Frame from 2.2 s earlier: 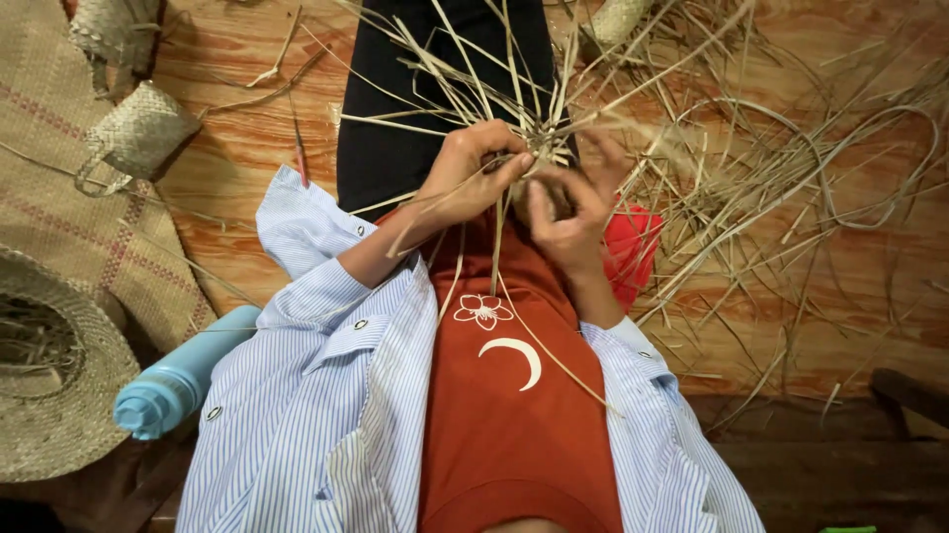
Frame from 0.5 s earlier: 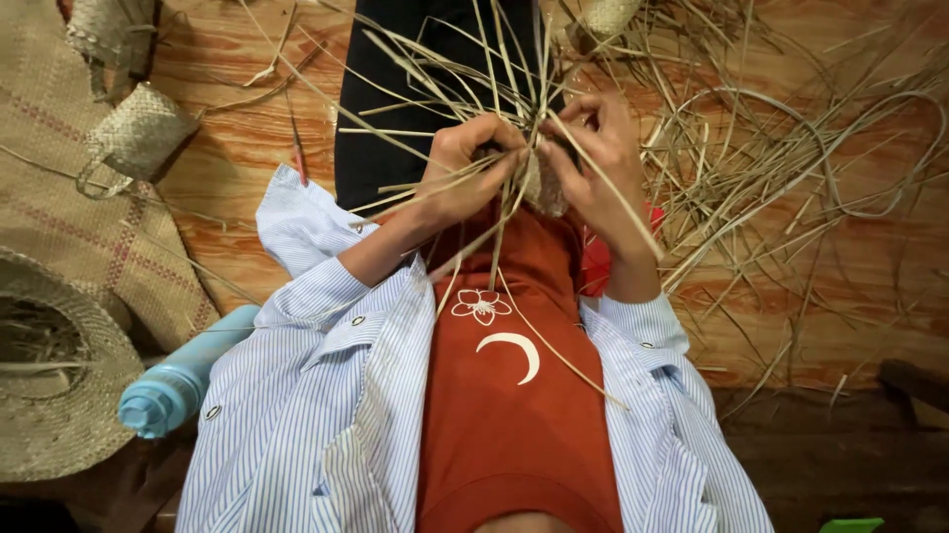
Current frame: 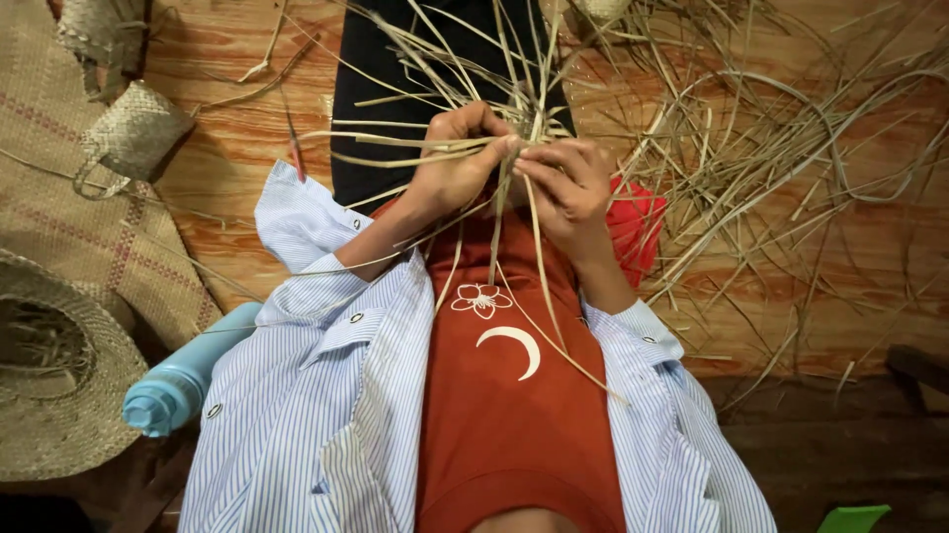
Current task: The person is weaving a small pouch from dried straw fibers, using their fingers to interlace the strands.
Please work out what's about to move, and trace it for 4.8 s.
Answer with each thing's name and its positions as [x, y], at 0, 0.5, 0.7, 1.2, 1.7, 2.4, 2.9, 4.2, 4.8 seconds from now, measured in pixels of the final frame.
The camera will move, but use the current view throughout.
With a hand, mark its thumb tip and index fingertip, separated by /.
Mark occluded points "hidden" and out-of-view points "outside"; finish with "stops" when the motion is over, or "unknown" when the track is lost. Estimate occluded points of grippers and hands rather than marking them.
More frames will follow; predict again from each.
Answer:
partly woven straw pouch with loose strands: [522, 145] [524, 148] [524, 148] [532, 159] [525, 170] [518, 169] [519, 168] [520, 155] [515, 159]
left hand: [514, 143]/[510, 143] [510, 150]/[505, 141] [512, 154]/[509, 140] [526, 146]/[523, 125] [532, 137]/[527, 119] [524, 147]/[507, 125] [507, 148]/[504, 126] [520, 157]/[510, 156] [506, 158]/[493, 158]
right hand: [518, 175]/[516, 162] [512, 171]/[521, 151] [526, 167]/[523, 158] [541, 113]/[550, 112] [548, 148]/[551, 154] [535, 169]/[536, 151] [536, 180]/[537, 172] [522, 150]/[525, 140] [516, 176]/[512, 162]

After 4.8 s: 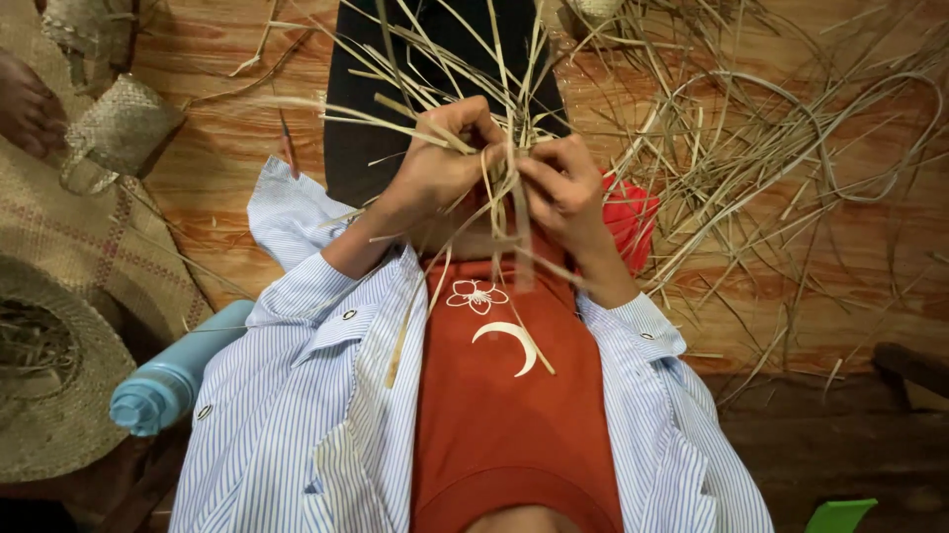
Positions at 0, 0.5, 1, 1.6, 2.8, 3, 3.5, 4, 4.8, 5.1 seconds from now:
partly woven straw pouch with loose strands: [513, 154] [529, 168] [528, 158] [517, 147] [515, 145] [510, 143] [541, 106] [540, 123] [547, 168] [546, 170]
left hand: [505, 153]/[492, 153] [504, 165]/[501, 156] [527, 141]/[511, 128] [521, 137]/[505, 117] [516, 127]/[511, 132] [522, 136]/[520, 134] [519, 86]/[521, 75] [523, 101]/[521, 100] [550, 168]/[552, 155] [540, 157]/[541, 149]
right hand: [514, 172]/[510, 157] [525, 126]/[521, 127] [535, 132]/[543, 118] [512, 181]/[515, 181] [534, 159]/[534, 123] [486, 206]/[504, 151] [487, 215]/[473, 185] [764, 148]/[776, 178] [563, 171]/[554, 150] [547, 140]/[530, 122]

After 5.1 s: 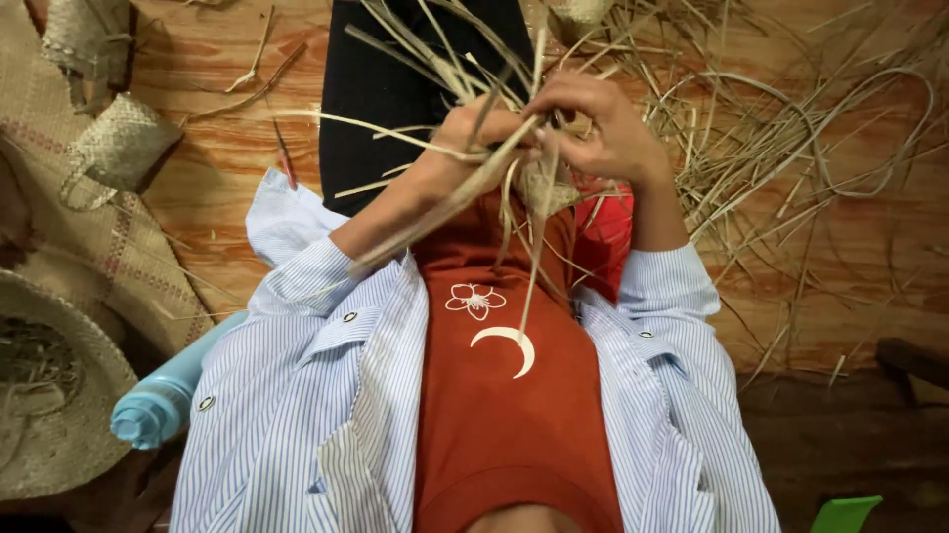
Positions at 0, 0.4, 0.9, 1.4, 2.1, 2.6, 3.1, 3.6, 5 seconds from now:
partly woven straw pouch with loose strands: [541, 169] [540, 174] [539, 170] [524, 154] [518, 156] [525, 158] [535, 163] [524, 154] [531, 161]
left hand: [535, 156]/[536, 147] [529, 147]/[516, 147] [526, 146]/[505, 159] [509, 146]/[502, 150] [507, 146]/[502, 137] [508, 148]/[514, 139] [516, 147]/[511, 129] [519, 142]/[514, 128] [516, 149]/[514, 147]
right hand: [542, 138]/[525, 120] [528, 138]/[543, 140] [520, 124]/[529, 119] [519, 155]/[514, 150] [528, 159]/[539, 146] [533, 125]/[544, 103] [656, 71]/[627, 58] [529, 153]/[532, 155] [538, 119]/[541, 116]

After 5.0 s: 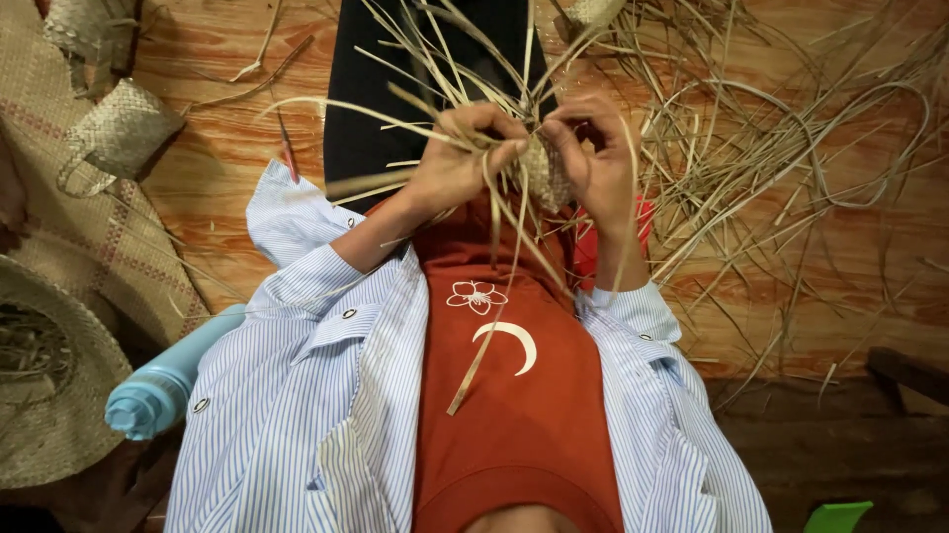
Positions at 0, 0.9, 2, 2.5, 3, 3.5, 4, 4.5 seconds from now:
partly woven straw pouch with loose strands: [540, 163] [525, 154] [541, 169] [537, 169] [518, 160] [536, 173] [540, 175] [530, 168]
left hand: [525, 150]/[523, 148] [505, 128]/[514, 114] [525, 157]/[529, 129] [514, 150]/[517, 136] [521, 165]/[531, 142] [521, 162]/[518, 160] [527, 158]/[519, 155] [516, 158]/[513, 145]
right hand: [547, 122]/[551, 119] [518, 171]/[519, 156] [543, 130]/[541, 125] [559, 161]/[563, 171] [501, 171]/[506, 171] [533, 137]/[529, 122] [543, 152]/[548, 141] [529, 176]/[535, 167]

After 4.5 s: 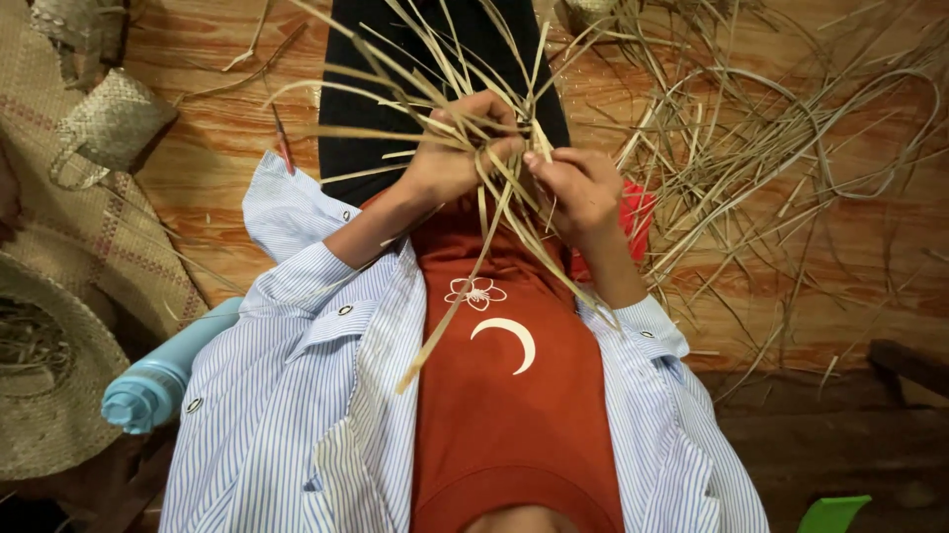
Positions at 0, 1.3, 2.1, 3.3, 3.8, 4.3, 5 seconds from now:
partly woven straw pouch with loose strands: [528, 160] [525, 121] [518, 98] [530, 148] [523, 149] [526, 145] [532, 161]
left hand: [514, 150]/[510, 137] [541, 93]/[542, 50] [528, 175]/[538, 142] [523, 121]/[519, 122] [517, 131]/[523, 131] [517, 120]/[513, 126] [537, 130]/[542, 122]
right hand: [528, 168]/[533, 159] [472, 143]/[535, 87] [498, 132]/[553, 84] [537, 122]/[542, 91] [535, 144]/[540, 133] [523, 158]/[534, 126] [533, 162]/[560, 123]

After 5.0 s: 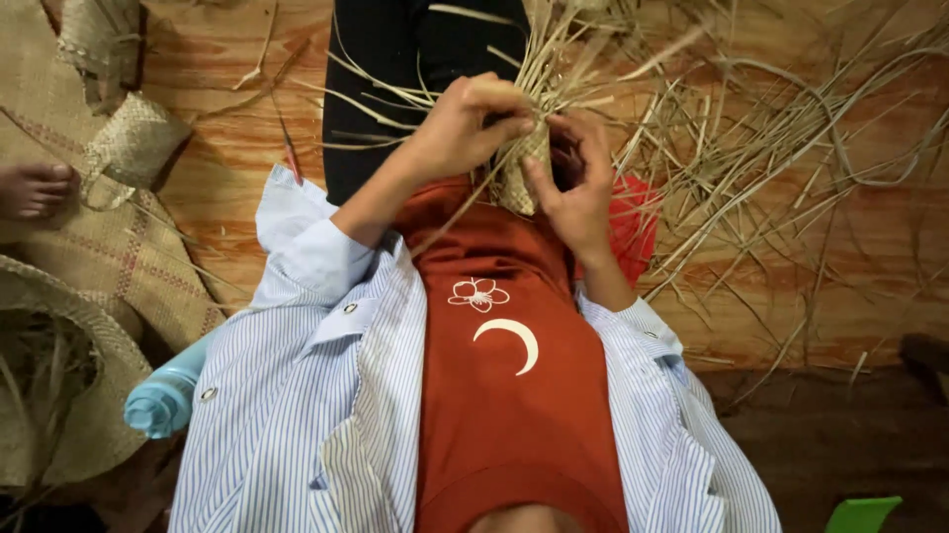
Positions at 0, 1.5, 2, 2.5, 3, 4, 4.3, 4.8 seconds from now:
left hand: [526, 129]/[531, 121] [514, 137]/[518, 139] [525, 141]/[527, 142] [529, 142]/[531, 143] [529, 140]/[530, 149] [529, 145]/[531, 147] [525, 140]/[529, 142] [524, 139]/[527, 139]
right hand: [525, 161]/[550, 121] [521, 158]/[531, 136] [535, 134]/[539, 132] [550, 122]/[552, 109] [529, 160]/[533, 159] [545, 125]/[547, 129] [550, 134]/[556, 124] [532, 140]/[540, 125]

